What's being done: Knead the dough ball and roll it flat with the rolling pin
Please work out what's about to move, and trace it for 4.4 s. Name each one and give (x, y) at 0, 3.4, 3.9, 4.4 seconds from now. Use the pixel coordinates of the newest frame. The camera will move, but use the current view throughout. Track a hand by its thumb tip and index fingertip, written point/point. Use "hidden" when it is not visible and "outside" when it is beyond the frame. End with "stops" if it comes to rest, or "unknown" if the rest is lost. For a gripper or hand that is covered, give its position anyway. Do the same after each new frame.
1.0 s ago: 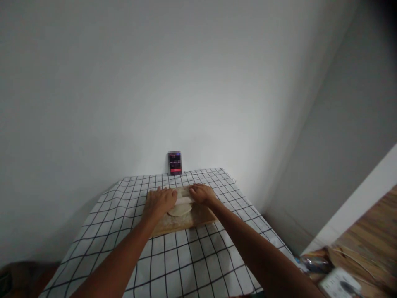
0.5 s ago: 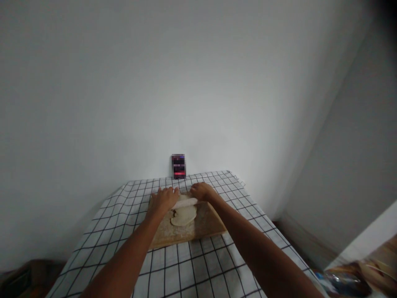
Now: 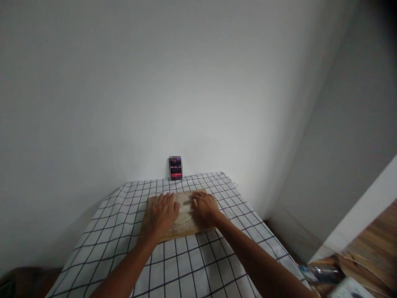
wooden rolling pin: (185, 209) (182, 197) (184, 201) (185, 219)
right hand: (194, 199)/(192, 200) (190, 185)/(192, 187) (193, 190)/(194, 193) (195, 205)/(195, 208)

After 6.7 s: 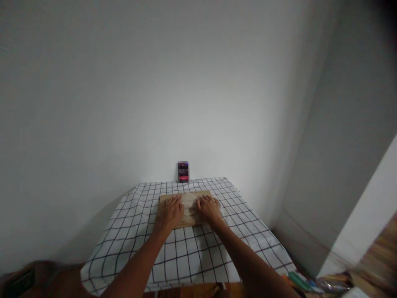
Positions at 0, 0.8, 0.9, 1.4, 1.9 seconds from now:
wooden rolling pin: (189, 212) (191, 210) (191, 208) (191, 200) (192, 202)
left hand: (182, 206)/(185, 198) (182, 212)/(184, 205) (183, 205)/(183, 201) (183, 192)/(181, 190) (183, 196)/(182, 194)
right hand: (198, 200)/(200, 203) (200, 202)/(203, 206) (200, 197)/(202, 201) (198, 184)/(200, 191) (198, 191)/(200, 195)

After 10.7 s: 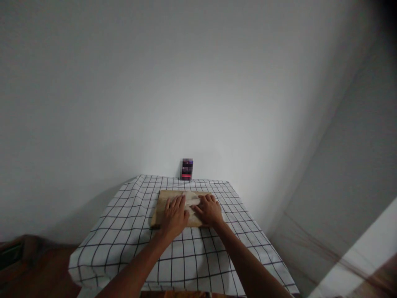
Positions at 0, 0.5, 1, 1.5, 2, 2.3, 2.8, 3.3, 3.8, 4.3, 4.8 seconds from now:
wooden rolling pin: (192, 203) (200, 188) (200, 187) (192, 199) (191, 205) (191, 204) (193, 205) (192, 206) (194, 210) stops
left hand: (187, 210)/(188, 197) (196, 216)/(191, 202) (186, 209)/(194, 203) (182, 192)/(184, 192) (184, 193)/(182, 193) (185, 190)/(182, 191) (186, 192)/(183, 192) (185, 195)/(183, 194) stops
right hand: (193, 206)/(199, 199) (206, 195)/(209, 202) (206, 194)/(209, 202) (196, 204)/(204, 206) (200, 196)/(202, 198) (203, 195)/(201, 197) (203, 197)/(201, 198) (203, 199)/(201, 202) (204, 202)/(201, 200) (204, 203)/(201, 202) (203, 204)/(200, 206)

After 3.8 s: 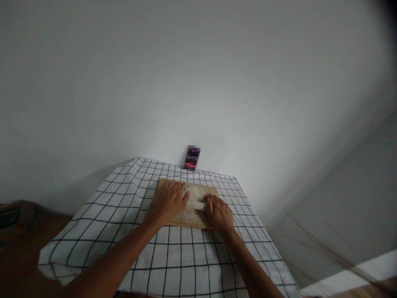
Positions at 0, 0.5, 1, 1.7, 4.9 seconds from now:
wooden rolling pin: (195, 205) (193, 202) (194, 205) (192, 188) (196, 191)
right hand: (207, 198)/(204, 195) (208, 199)/(204, 196) (206, 201)/(202, 201) (202, 180)/(203, 187) (200, 181)/(199, 185)

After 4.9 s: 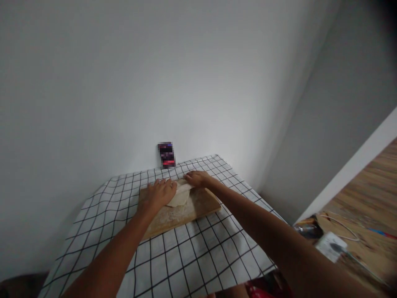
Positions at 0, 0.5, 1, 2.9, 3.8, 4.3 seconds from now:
wooden rolling pin: (183, 188) (183, 189) (184, 190) (182, 187) (187, 204) (198, 175)
left hand: (174, 185)/(172, 183) (175, 185)/(173, 184) (178, 186)/(174, 187) (172, 184)/(171, 185) (171, 210)/(171, 197) (183, 191)/(176, 187)
right hand: (184, 177)/(186, 180) (187, 176)/(188, 180) (189, 178)/(187, 180) (186, 175)/(188, 178) (193, 204)/(199, 196) (209, 184)/(211, 189)

